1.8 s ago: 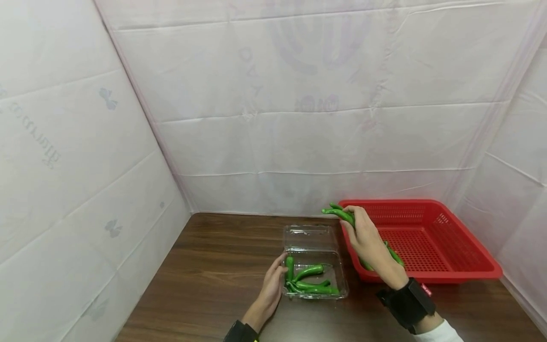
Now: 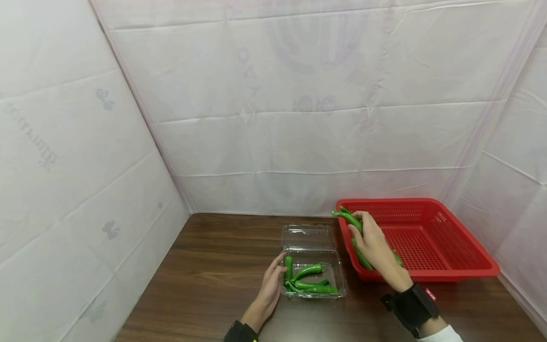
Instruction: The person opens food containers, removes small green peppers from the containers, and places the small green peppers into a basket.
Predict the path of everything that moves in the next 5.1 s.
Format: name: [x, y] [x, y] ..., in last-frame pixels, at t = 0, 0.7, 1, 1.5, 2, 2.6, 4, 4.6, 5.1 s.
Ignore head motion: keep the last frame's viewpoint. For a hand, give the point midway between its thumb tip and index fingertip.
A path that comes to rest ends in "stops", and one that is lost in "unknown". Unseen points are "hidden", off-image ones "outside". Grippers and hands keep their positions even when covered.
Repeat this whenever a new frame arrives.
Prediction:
pair of green peppers: [350, 219] [362, 223] [369, 229] [369, 243] [375, 247] stops
curved green pepper: [308, 271] [308, 271] [308, 271] [308, 271] [308, 271] [306, 274] [313, 248] [315, 243] [322, 243]
right hand: [345, 221] [357, 226] [365, 233] [363, 248] [327, 240] [302, 274] [310, 252] [313, 247] [318, 246]

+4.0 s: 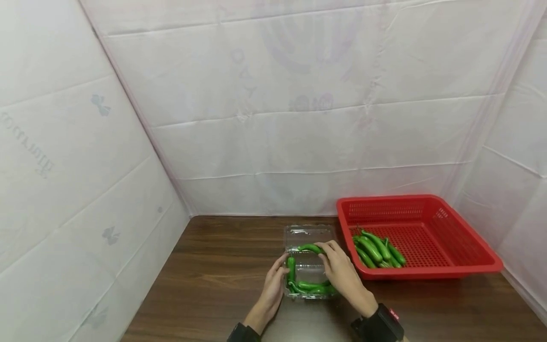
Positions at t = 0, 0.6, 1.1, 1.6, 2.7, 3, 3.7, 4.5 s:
curved green pepper: [314, 248] [315, 243] [323, 242] [324, 242] [333, 237] [335, 238] [341, 237] [346, 236]
right hand: [310, 252] [313, 247] [318, 245] [321, 246] [331, 242] [331, 243] [336, 242] [341, 242]

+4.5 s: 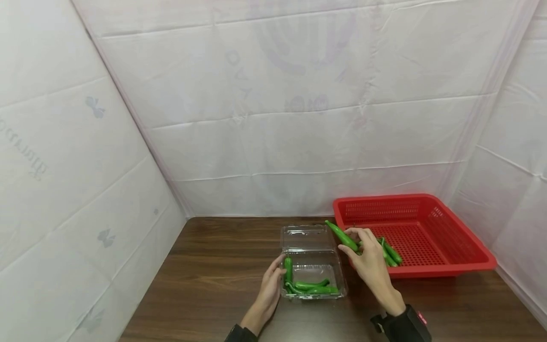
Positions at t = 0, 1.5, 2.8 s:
curved green pepper: [343, 237] [354, 233] [365, 238]
right hand: [338, 242] [347, 237] [354, 239]

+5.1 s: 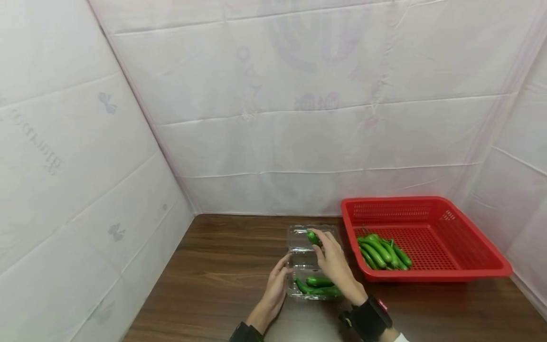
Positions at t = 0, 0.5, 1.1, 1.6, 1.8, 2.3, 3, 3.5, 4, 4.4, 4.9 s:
thick green pepper: [315, 239] [318, 231] [326, 227] [331, 225] [332, 224] [333, 226] [339, 224] [338, 224] [344, 223] [348, 222] [354, 225]
right hand: [304, 239] [311, 231] [317, 226] [323, 225] [325, 225] [327, 227] [331, 225] [333, 227] [338, 225] [342, 225] [348, 226]

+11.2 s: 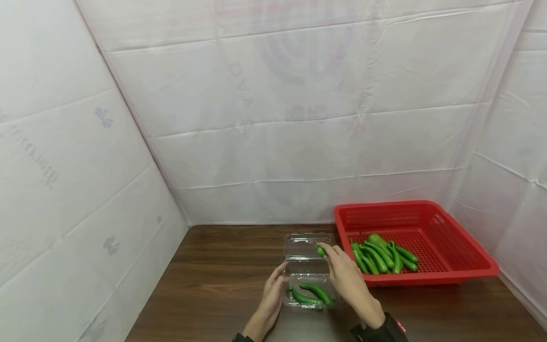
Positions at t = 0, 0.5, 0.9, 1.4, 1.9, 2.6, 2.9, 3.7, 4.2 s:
short green pepper: [322, 252] [327, 249] [329, 246] [336, 245] [338, 245] [341, 244] [341, 243] [348, 239] [353, 239]
right hand: [315, 252] [319, 249] [321, 248] [329, 245] [331, 244] [334, 242] [334, 244] [342, 240] [346, 238]

